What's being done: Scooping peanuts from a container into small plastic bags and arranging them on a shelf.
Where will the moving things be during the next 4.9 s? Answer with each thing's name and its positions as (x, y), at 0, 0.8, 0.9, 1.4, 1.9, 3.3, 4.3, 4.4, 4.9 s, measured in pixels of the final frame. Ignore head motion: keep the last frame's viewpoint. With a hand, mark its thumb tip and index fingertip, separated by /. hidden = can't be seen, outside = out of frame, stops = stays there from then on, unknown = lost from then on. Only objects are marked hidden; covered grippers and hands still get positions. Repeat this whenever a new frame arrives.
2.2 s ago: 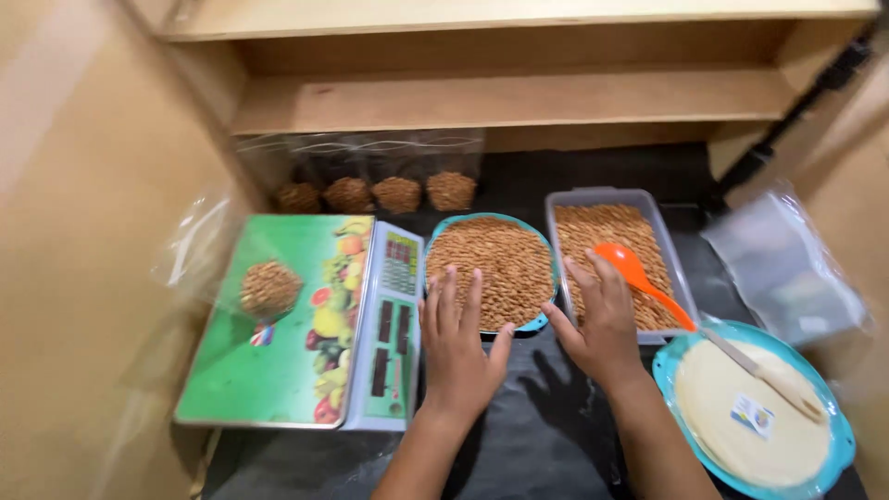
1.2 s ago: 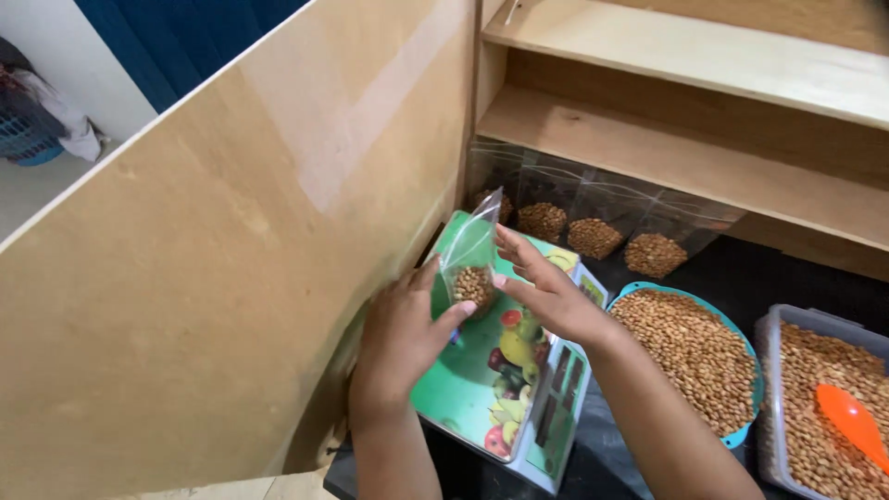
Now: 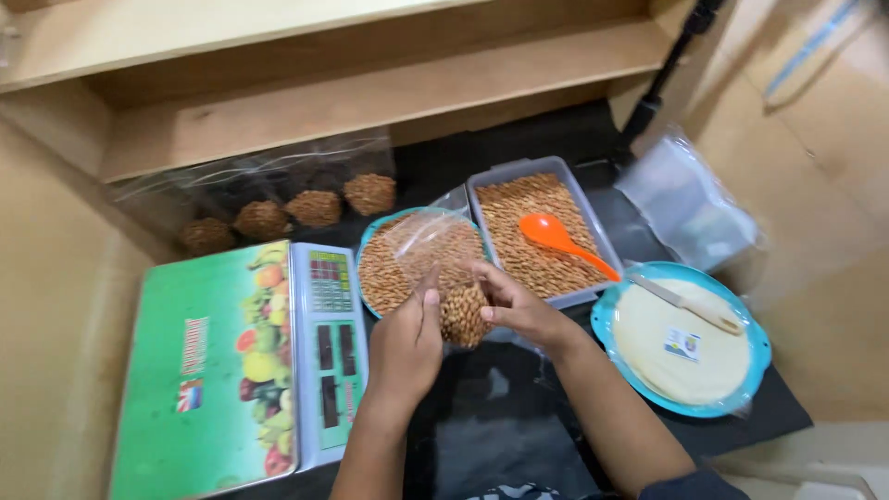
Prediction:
small clear zip bag of peanuts: (453, 289) (496, 244) (499, 242) (499, 239) (492, 238) (495, 231) stops
left hand: (433, 291)/(437, 265) (503, 285)/(467, 250) (504, 280)/(469, 247) (503, 270)/(490, 240) (491, 270)/(481, 242) (508, 278)/(497, 247) (508, 272)/(488, 233) stops
right hand: (481, 314)/(460, 265) (510, 273)/(506, 225) (515, 276)/(509, 224) (517, 273)/(510, 221) (513, 271)/(507, 230) (517, 258)/(508, 227) stops

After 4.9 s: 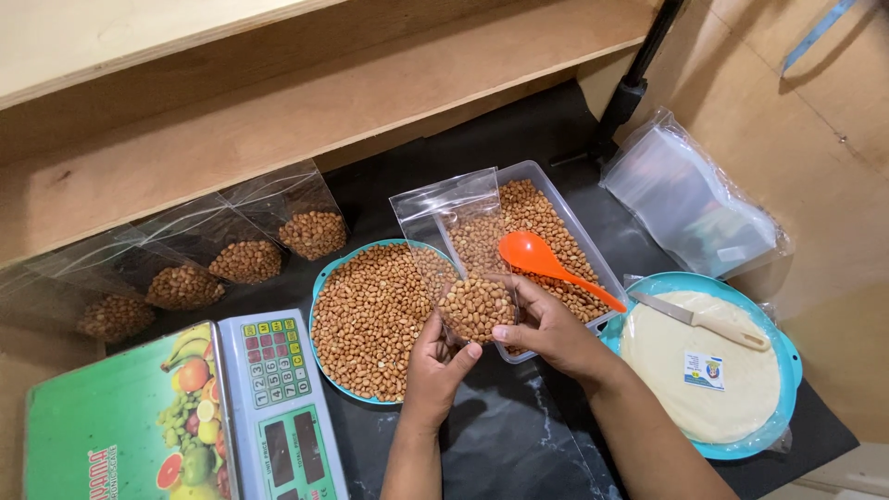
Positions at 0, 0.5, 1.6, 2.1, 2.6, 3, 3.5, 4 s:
left hand: (481, 344)/(452, 286) (476, 340)/(455, 290) (478, 340)/(457, 292) (476, 339)/(455, 289) (473, 341)/(459, 298) stops

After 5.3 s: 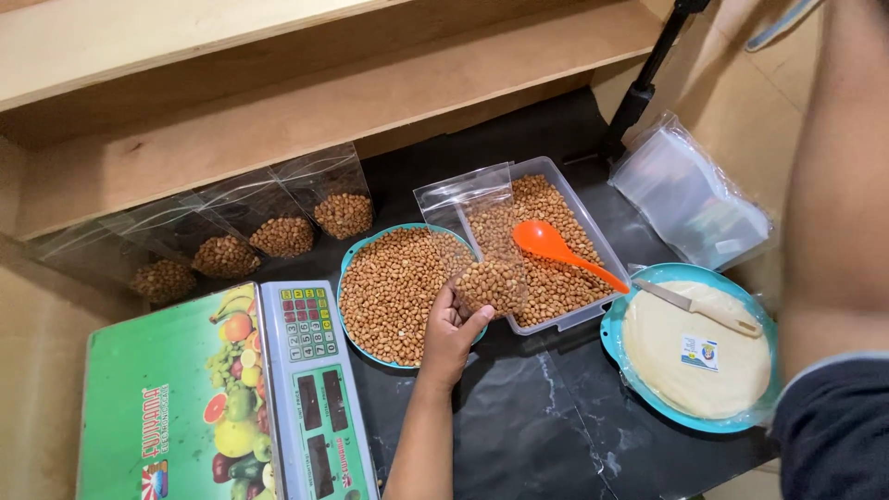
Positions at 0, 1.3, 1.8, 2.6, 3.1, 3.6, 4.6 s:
right hand: (664, 35)/outside (498, 316)/(492, 263) (498, 322)/(494, 266) (501, 320)/(496, 269) stops

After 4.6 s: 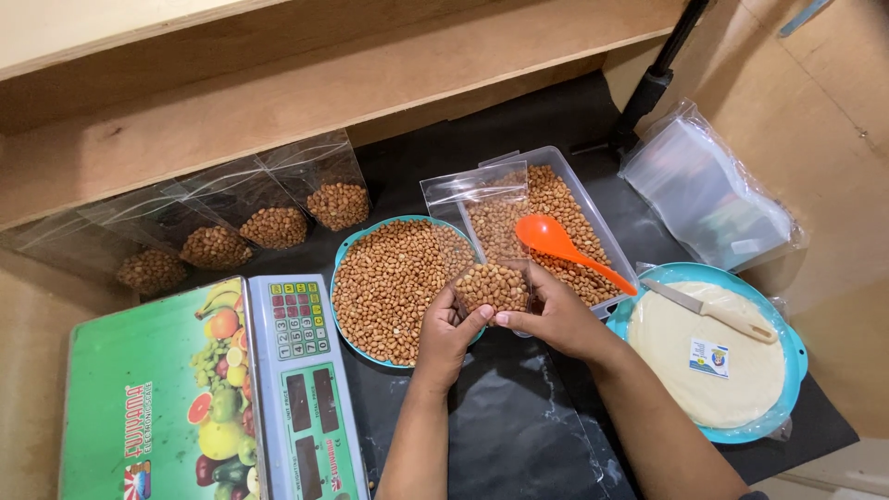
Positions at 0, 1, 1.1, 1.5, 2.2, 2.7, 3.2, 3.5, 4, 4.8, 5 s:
small clear zip bag of peanuts: (488, 264) (487, 263) (486, 263) (475, 264) (467, 268) (464, 271) (465, 271) (468, 270) (477, 272) stops
left hand: (488, 307)/(480, 271) (477, 303)/(464, 277) (472, 301)/(461, 277) (454, 293)/(457, 266) (462, 301)/(451, 261) (477, 313)/(455, 262) (478, 312)/(456, 262) (478, 313)/(456, 262) (456, 304)/(453, 263) (470, 304)/(459, 271) (463, 300)/(458, 270)
right hand: (499, 320)/(498, 267) (504, 323)/(498, 266) (505, 323)/(497, 267) (502, 332)/(492, 271) (491, 339)/(484, 275) (490, 343)/(482, 277) (489, 338)/(483, 277) (490, 330)/(484, 275) (495, 318)/(488, 272) stops

